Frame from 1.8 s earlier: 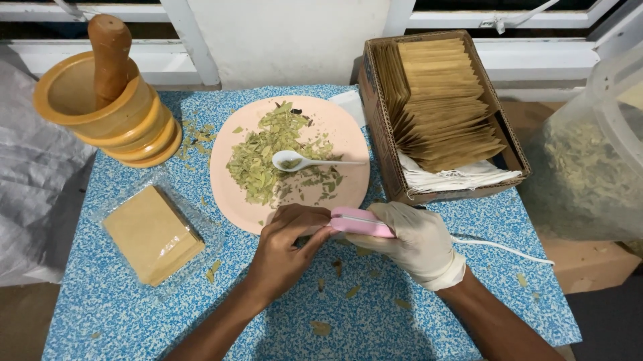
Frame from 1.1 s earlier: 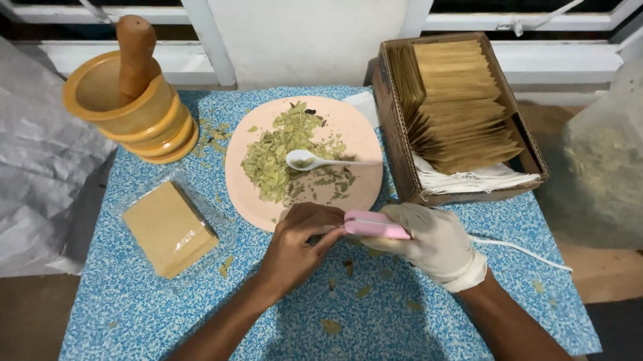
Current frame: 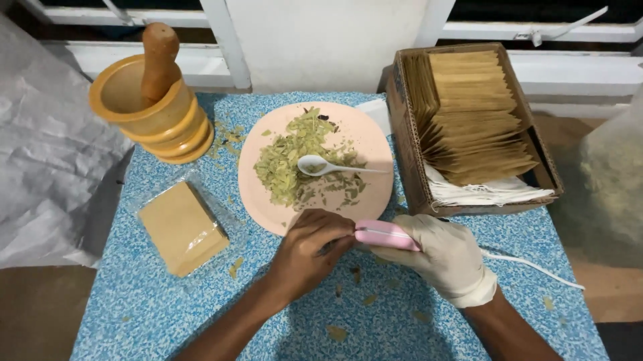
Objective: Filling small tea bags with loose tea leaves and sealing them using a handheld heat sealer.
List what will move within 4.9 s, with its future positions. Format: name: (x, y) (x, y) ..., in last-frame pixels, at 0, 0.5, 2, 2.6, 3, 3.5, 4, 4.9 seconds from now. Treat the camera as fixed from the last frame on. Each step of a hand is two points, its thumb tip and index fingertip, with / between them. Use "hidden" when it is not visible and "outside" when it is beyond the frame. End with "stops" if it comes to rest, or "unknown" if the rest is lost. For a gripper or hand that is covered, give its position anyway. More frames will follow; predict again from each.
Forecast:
right hand: (377, 247)/(365, 228) (377, 252)/(371, 228) (375, 248)/(395, 233) (375, 243)/(393, 231) (383, 246)/(399, 230) stops

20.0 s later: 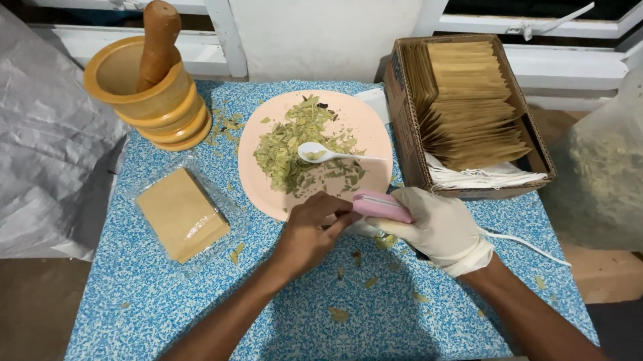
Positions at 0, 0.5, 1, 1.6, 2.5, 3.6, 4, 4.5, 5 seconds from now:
pink handheld heat sealer: (394, 210) (468, 222) (516, 244) (512, 243) (526, 252) stops
small white tea bag: (356, 225) (359, 208) (356, 208) (357, 207) (357, 208) (360, 208) (364, 213) (368, 222) (367, 218)
left hand: (356, 217)/(353, 210) (346, 212)/(344, 201) (349, 212)/(345, 202) (349, 214)/(345, 202) (350, 215)/(347, 205) (353, 212)/(348, 195) (365, 231)/(362, 199) (368, 233)/(371, 228) (369, 242)/(375, 232)
right hand: (374, 225)/(391, 206) (429, 248)/(431, 187) (480, 263)/(473, 207) (477, 255)/(502, 206) (425, 265)/(436, 196) (373, 208)/(381, 208) (380, 218)/(377, 215) (377, 225)/(371, 219) (381, 223)/(381, 228)

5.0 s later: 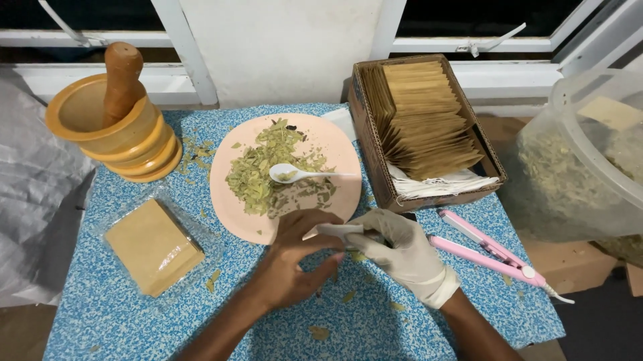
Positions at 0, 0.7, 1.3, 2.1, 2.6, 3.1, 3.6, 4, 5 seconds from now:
small white tea bag: (337, 233) (340, 235) (341, 235) (341, 234) (341, 235) (327, 224) (269, 195) (230, 185) (226, 184)
left hand: (340, 256)/(345, 245) (337, 249)/(337, 244) (337, 250)/(338, 243) (337, 251)/(338, 242) (337, 252)/(340, 244) (326, 239)/(325, 232) (270, 205)/(269, 201) (233, 196)/(234, 194) (230, 195)/(230, 194)
right hand: (350, 236)/(351, 241) (352, 238)/(355, 246) (354, 238)/(353, 236) (355, 238)/(355, 237) (349, 235)/(349, 237) (351, 223)/(350, 205) (250, 269)/(249, 262) (180, 269)/(196, 262) (178, 253)/(186, 253)

